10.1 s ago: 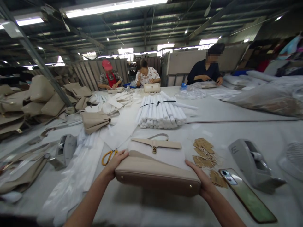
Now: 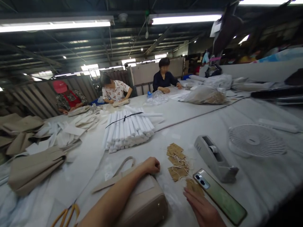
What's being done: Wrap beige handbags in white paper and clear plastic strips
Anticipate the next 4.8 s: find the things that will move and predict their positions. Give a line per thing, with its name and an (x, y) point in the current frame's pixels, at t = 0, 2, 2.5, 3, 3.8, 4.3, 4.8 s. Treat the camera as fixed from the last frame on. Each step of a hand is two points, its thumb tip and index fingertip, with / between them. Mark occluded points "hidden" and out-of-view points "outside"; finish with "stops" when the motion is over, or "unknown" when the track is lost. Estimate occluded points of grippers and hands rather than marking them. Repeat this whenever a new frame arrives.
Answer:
beige handbag with white paper under its flap: (135, 199) hidden (123, 209) stops
clear plastic strip: hidden (139, 164) (135, 163) (134, 162) (146, 203) outside outside
left hand: (163, 170)/(159, 170) (137, 163)/(135, 162) (133, 155)/(131, 155) (130, 155)/(134, 147) (134, 165)/(137, 165) unknown

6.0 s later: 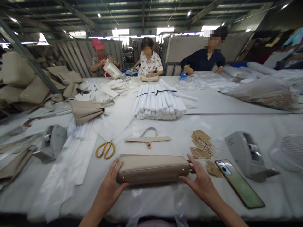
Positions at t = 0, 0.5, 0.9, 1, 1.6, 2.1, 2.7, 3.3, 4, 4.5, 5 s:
left hand: (124, 179)/(121, 161) (124, 176)/(130, 166) (130, 181)/(134, 165) (138, 182)/(144, 159) (144, 167)/(152, 161) (126, 172)/(134, 166) (136, 169)/(148, 160) (136, 165)/(145, 162) (127, 175)/(143, 166) (136, 177)/(145, 167) (143, 176)/(156, 170)
right hand: (183, 173)/(188, 154) (182, 170)/(176, 160) (182, 172)/(175, 160) (181, 173)/(170, 158) (176, 166)/(166, 160) (181, 168)/(167, 162) (175, 168)/(166, 161) (174, 162)/(175, 165) (188, 171)/(184, 170) (190, 170)/(183, 167) (188, 167)/(182, 165)

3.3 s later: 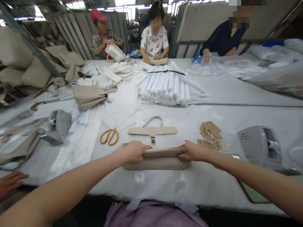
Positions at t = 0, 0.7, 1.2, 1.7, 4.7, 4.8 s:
beige handbag with white paper under its flap: (154, 148) (153, 151) (154, 151) (156, 153) (167, 147) (166, 148)
left hand: (140, 154)/(149, 152) (131, 162)/(147, 155) (140, 164)/(149, 156) (146, 164)/(160, 159) unknown
right hand: (180, 154)/(181, 157) (194, 164)/(190, 163) (196, 163)/(189, 159) (194, 160)/(188, 157) (197, 158)/(190, 156) (200, 163)/(196, 158)

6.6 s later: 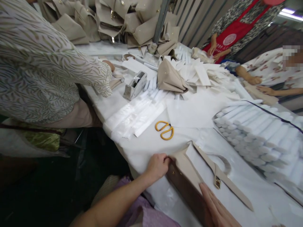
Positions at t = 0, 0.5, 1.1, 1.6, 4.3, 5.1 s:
beige handbag with white paper under its flap: (206, 186) (204, 180) (201, 173) (202, 174) (206, 174) (209, 179)
left hand: (168, 160)/(171, 161) (172, 161)/(172, 156) (166, 157)/(166, 162) (164, 160)/(168, 160) (172, 167)/(167, 171) (169, 164)/(177, 161)
right hand: (207, 203)/(202, 187) (184, 174)/(183, 158) (183, 181)/(176, 166) (182, 188)/(176, 173) (187, 181)/(182, 164) (190, 192)/(184, 168)

